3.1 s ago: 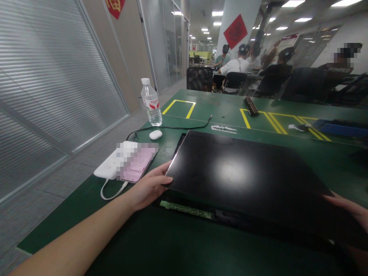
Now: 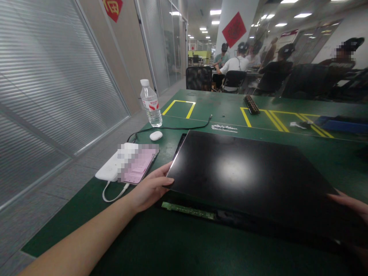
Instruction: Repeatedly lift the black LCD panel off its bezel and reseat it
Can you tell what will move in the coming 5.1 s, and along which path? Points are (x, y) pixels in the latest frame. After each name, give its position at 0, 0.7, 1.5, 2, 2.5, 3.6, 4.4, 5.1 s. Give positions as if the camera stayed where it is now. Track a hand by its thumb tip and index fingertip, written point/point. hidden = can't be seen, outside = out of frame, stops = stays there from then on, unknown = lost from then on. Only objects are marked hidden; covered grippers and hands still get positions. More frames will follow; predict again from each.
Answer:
black LCD panel: (251, 176) (251, 177) (250, 176) (250, 177) (251, 176) (250, 177) (250, 176) (239, 171)
left hand: (176, 182)/(185, 165) (176, 182)/(184, 164) (175, 182)/(184, 163) (175, 182)/(184, 164) (175, 182)/(185, 163) (176, 181)/(185, 163) (176, 181)/(184, 164) (169, 177)/(177, 157)
right hand: (331, 209)/(332, 194) (331, 207)/(333, 194) (331, 207)/(332, 194) (328, 203)/(331, 195) (331, 205)/(332, 192) (334, 207)/(332, 193) (327, 202)/(331, 195) unknown

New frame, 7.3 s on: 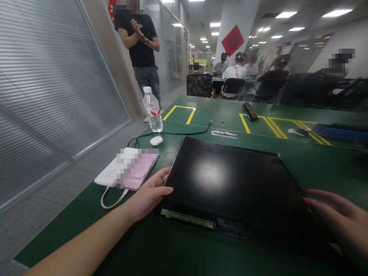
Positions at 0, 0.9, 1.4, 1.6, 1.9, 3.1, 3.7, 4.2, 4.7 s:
left hand: (176, 190)/(181, 167) (178, 183)/(178, 167) (178, 183)/(178, 166) (178, 184)/(179, 166) (178, 184)/(178, 167) (177, 184)/(179, 166) (179, 184)/(179, 165) (178, 181)/(178, 169) (175, 187)/(178, 174)

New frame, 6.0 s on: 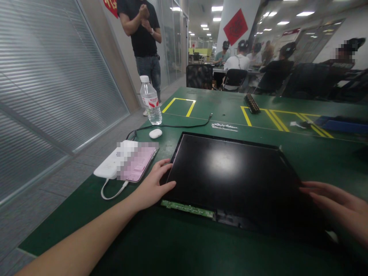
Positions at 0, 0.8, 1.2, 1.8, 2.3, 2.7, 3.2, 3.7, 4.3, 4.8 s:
left hand: (174, 181)/(176, 166) (175, 184)/(178, 166) (173, 188)/(182, 176) (171, 193)/(180, 185) (168, 194)/(182, 183) (167, 195)/(182, 185) (167, 195)/(182, 187) (167, 193)/(182, 185) (169, 193)/(183, 187) (171, 193)/(182, 181)

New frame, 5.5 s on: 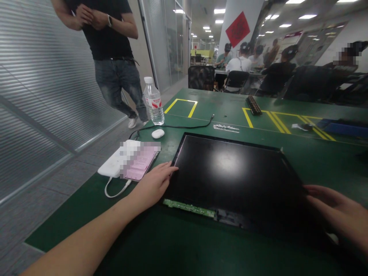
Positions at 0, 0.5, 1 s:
left hand: (169, 177)/(179, 170) (172, 171)/(177, 160) (182, 179)/(180, 159)

